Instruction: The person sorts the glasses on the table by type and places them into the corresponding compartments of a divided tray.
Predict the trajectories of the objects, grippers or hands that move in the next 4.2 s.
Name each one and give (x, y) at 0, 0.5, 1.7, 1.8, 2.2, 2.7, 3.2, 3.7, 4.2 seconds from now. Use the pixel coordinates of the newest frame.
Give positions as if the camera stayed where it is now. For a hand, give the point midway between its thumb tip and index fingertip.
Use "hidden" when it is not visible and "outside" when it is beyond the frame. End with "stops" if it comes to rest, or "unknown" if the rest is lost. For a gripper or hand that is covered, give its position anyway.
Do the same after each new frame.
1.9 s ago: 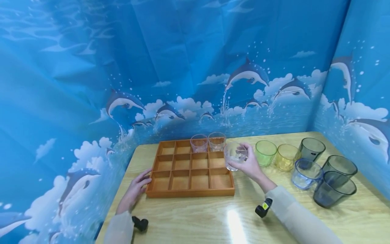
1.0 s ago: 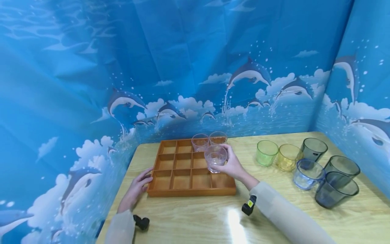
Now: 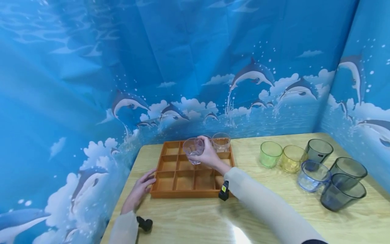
clear glass: (194, 150) (187, 143) (186, 141) (187, 141) (186, 141) (186, 143) stops
right hand: (193, 147) (186, 140) (185, 137) (185, 137) (185, 136) (185, 139) (187, 137) (189, 141) (193, 144)

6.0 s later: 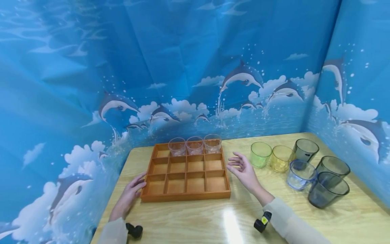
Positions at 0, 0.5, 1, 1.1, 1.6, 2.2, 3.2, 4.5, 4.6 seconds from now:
green glass: (260, 155) (260, 155) (260, 155) (260, 155) (259, 154) (256, 150) (254, 150) (242, 155) (241, 155)
right hand: (230, 160) (254, 160) (266, 159) (265, 159) (263, 157) (259, 148) (255, 145) (243, 150) (242, 150)

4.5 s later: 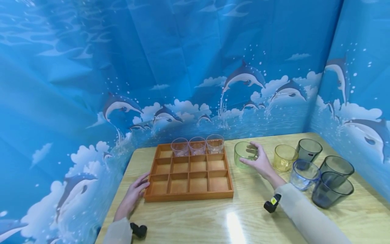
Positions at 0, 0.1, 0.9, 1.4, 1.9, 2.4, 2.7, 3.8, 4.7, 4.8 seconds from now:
green glass: (245, 155) (244, 155) (232, 154) (223, 154) (220, 156) (219, 157) (217, 158) stops
right hand: (245, 150) (244, 150) (232, 149) (223, 149) (221, 151) (221, 152) (220, 154) (240, 157) (264, 163) (267, 163)

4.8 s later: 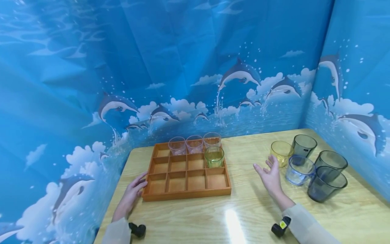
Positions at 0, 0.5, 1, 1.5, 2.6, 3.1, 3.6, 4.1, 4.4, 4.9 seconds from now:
yellow glass: (281, 155) (281, 155) (280, 153) (279, 150) (278, 148) (276, 147) (272, 146) (269, 146) (267, 149) (264, 151)
right hand: (263, 160) (269, 160) (269, 159) (275, 152) (280, 143) (278, 143) (273, 143) (271, 144) (269, 147) (266, 149)

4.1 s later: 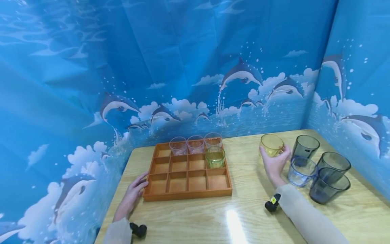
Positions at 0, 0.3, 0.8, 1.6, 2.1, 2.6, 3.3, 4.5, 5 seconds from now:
yellow glass: (271, 147) (268, 150) (265, 152) (254, 155) (241, 155) (222, 152) (200, 149) (195, 154) (195, 157)
right hand: (273, 145) (270, 148) (268, 150) (257, 155) (245, 155) (226, 151) (202, 146) (195, 153) (195, 157)

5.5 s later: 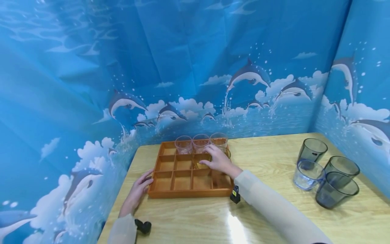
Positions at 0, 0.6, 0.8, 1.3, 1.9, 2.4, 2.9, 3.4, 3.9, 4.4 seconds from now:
light blue glass: (308, 175) (308, 175) (308, 175) (308, 175) (308, 175) (308, 175) (308, 175) (309, 175) (304, 170) (302, 167)
right hand: (201, 158) (209, 159) (213, 160) (226, 162) (255, 162) (278, 168) (292, 175) (299, 178) (302, 172) (305, 165)

